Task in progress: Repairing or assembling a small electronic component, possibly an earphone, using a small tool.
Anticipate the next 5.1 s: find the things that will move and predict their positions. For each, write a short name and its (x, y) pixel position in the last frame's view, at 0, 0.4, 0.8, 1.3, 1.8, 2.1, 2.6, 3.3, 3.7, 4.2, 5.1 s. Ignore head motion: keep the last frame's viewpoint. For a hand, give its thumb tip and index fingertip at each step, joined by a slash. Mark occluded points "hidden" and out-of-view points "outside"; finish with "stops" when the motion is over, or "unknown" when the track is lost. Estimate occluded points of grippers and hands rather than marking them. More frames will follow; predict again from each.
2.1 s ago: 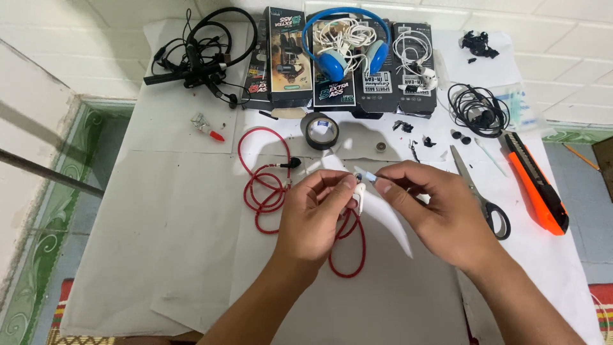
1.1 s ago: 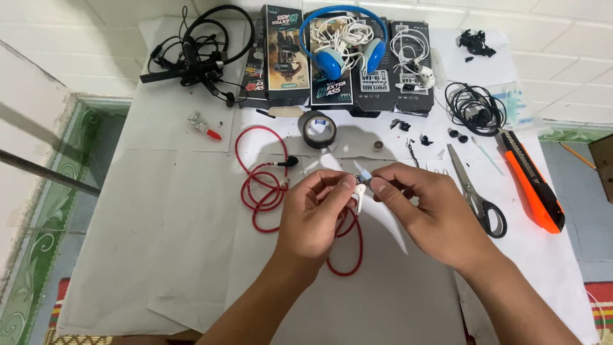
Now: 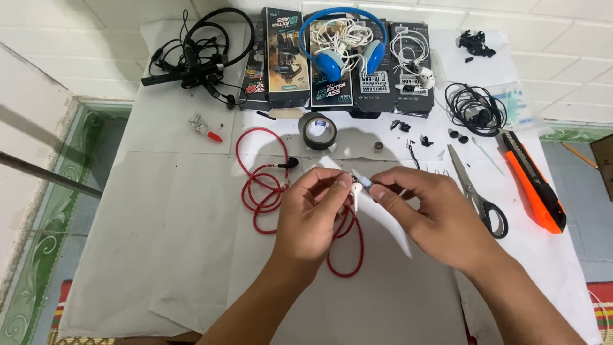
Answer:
white earbud on red cable: (355, 189) (360, 192) (364, 192) (363, 188) (363, 187) (363, 190) (365, 190) (363, 189) (364, 187) (364, 184) (369, 182)
light blue craft knife: (366, 182) (371, 179) (369, 179) (370, 178) (369, 176) (370, 176) (370, 177) (371, 178) (370, 178) (405, 176) (394, 189)
left hand: (344, 182)/(355, 179) (351, 187)/(357, 183) (357, 190)/(361, 185) (361, 195)/(357, 175) (358, 193)/(360, 174) (356, 192)/(363, 174) (356, 192)/(362, 178) (355, 186)/(361, 179) (355, 188)/(359, 179) (363, 194)/(358, 179) (368, 197)/(371, 176)
right hand: (375, 196)/(370, 194) (380, 192)/(371, 191) (377, 192)/(368, 192) (381, 191)/(369, 188) (381, 191)/(372, 184) (380, 191)/(371, 184) (381, 191)/(372, 189) (380, 191)/(371, 185) (381, 191)/(372, 188) (380, 190)/(370, 186) (367, 214)/(359, 207)

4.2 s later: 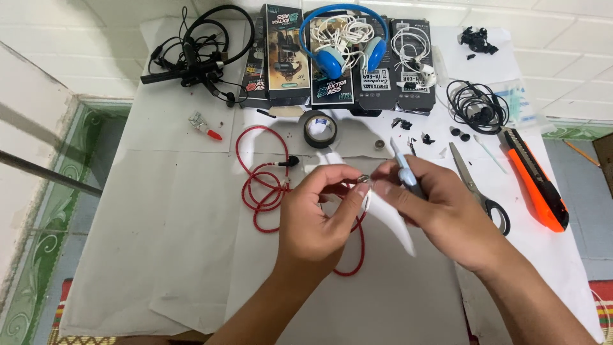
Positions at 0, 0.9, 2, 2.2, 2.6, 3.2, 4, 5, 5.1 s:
white earbud on red cable: (365, 183) (369, 181) (368, 178) (367, 177) (345, 181) (339, 176) (349, 182) stops
light blue craft knife: (406, 175) (395, 189) (407, 184) (407, 185) (379, 170) (386, 190) (382, 196) (373, 198) (371, 197)
left hand: (363, 194)/(359, 179) (368, 196)/(372, 175) (360, 189)/(374, 173) (356, 184)/(371, 168) (335, 173)/(357, 172) (328, 175)/(342, 167) (342, 185)/(355, 177) (340, 190)/(358, 175) (341, 190)/(357, 173)
right hand: (381, 189)/(370, 185) (368, 214)/(359, 206) (367, 202)/(370, 201) (367, 203)/(370, 199) (394, 179)/(374, 159) (392, 202)/(379, 190) (383, 211)/(372, 198) (372, 210)/(361, 193) (373, 206)/(360, 191)

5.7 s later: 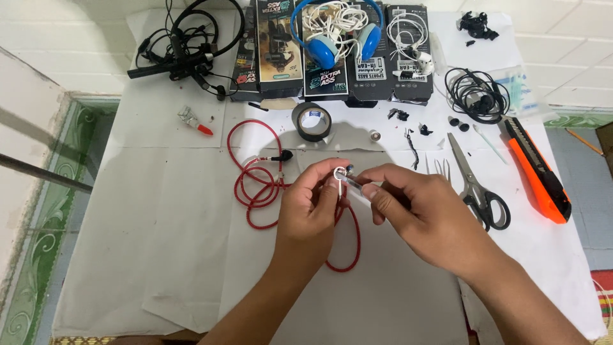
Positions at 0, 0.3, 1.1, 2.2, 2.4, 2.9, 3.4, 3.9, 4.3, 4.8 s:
light blue craft knife: (361, 187) (360, 187) (360, 187) (370, 193) (374, 192) (376, 190) (375, 188) (375, 186) stops
right hand: (370, 195)/(354, 191) (371, 197)/(354, 184) (369, 199)/(355, 185) (367, 209)/(360, 198) (367, 208)/(364, 196) (367, 208)/(365, 196) (367, 207)/(365, 194) (368, 204)/(365, 192) (370, 204)/(366, 192) (374, 201)/(370, 186)

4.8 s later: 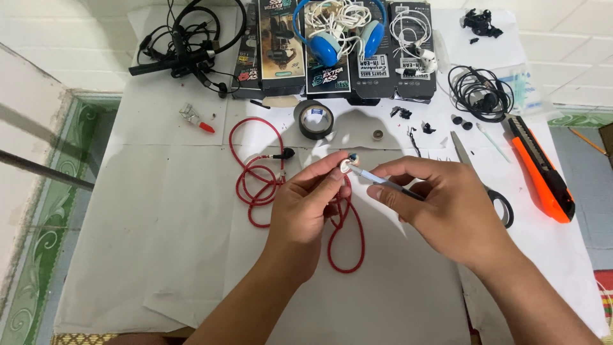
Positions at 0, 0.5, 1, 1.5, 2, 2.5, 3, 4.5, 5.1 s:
white earbud on red cable: (346, 167) (350, 169) (355, 172) (354, 170) (359, 173) (358, 172) (352, 172) (345, 168) (345, 167)
light blue craft knife: (379, 180) (378, 163) (374, 172) (375, 187) (377, 187) (376, 189) (375, 198) (373, 194) (374, 185)
left hand: (339, 178)/(348, 156) (343, 180)/(352, 160) (347, 185)/(358, 161) (344, 184)/(357, 161) (350, 188)/(363, 167) (348, 185)/(360, 164) (344, 184)/(357, 161) (349, 174)/(358, 158) (340, 169)/(357, 174)
right hand: (376, 199)/(373, 184) (386, 181)/(379, 171) (379, 183)/(369, 171) (376, 192)/(373, 181) (379, 191)/(370, 182) (377, 193)/(370, 184) (373, 197)/(367, 192) (372, 195)/(364, 189) (371, 192)/(367, 178)

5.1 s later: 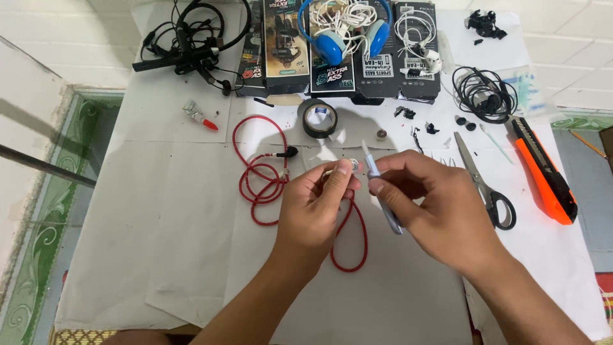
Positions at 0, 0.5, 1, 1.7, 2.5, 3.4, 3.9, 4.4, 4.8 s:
white earbud on red cable: (351, 167) (354, 168) (360, 176) (360, 176) (354, 173) (354, 168) (348, 164) (339, 163) (349, 166)
light blue craft knife: (378, 185) (376, 174) (377, 171) (388, 162) (382, 167) (394, 158) (377, 188) (367, 195) (377, 184)
left hand: (345, 168)/(362, 174) (355, 179)/(363, 163) (363, 191)/(362, 166) (361, 191)/(341, 140) (362, 189)/(365, 167) (338, 169)/(363, 157) (303, 143)/(365, 152) (337, 166)/(347, 150) (350, 173)/(361, 158)
right hand: (376, 192)/(372, 178) (377, 188)/(377, 176) (385, 187)/(378, 174) (398, 175)/(390, 163) (394, 180)/(383, 168) (395, 176)/(375, 151) (381, 208)/(370, 185) (368, 208)/(359, 188) (375, 199)/(363, 177)

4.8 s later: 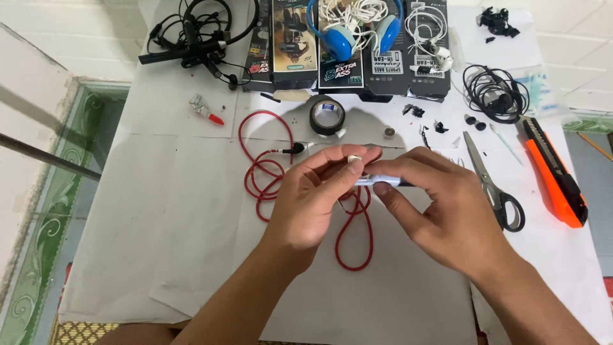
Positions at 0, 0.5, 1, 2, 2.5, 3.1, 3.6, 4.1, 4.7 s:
white earbud on red cable: (354, 161) (358, 173) (346, 157) (357, 164) (362, 163) (360, 166) stops
light blue craft knife: (383, 180) (385, 184) (366, 173) (371, 167) (373, 165) (379, 160) (372, 166) (381, 160) (378, 171)
left hand: (356, 168)/(367, 154) (352, 167)/(364, 163) (336, 160)/(348, 153) (358, 175)/(354, 154) (359, 175)/(359, 160) (352, 168)/(370, 168) (345, 168)/(359, 165) (349, 168)/(364, 166) (355, 176)/(366, 167)
right hand: (381, 196)/(369, 173) (381, 195)/(368, 177) (373, 188)/(363, 168) (380, 181)/(373, 166) (385, 184)/(375, 168) (389, 179)/(385, 161) (381, 182)/(380, 169) (389, 175)/(389, 162) (383, 183)/(376, 170)

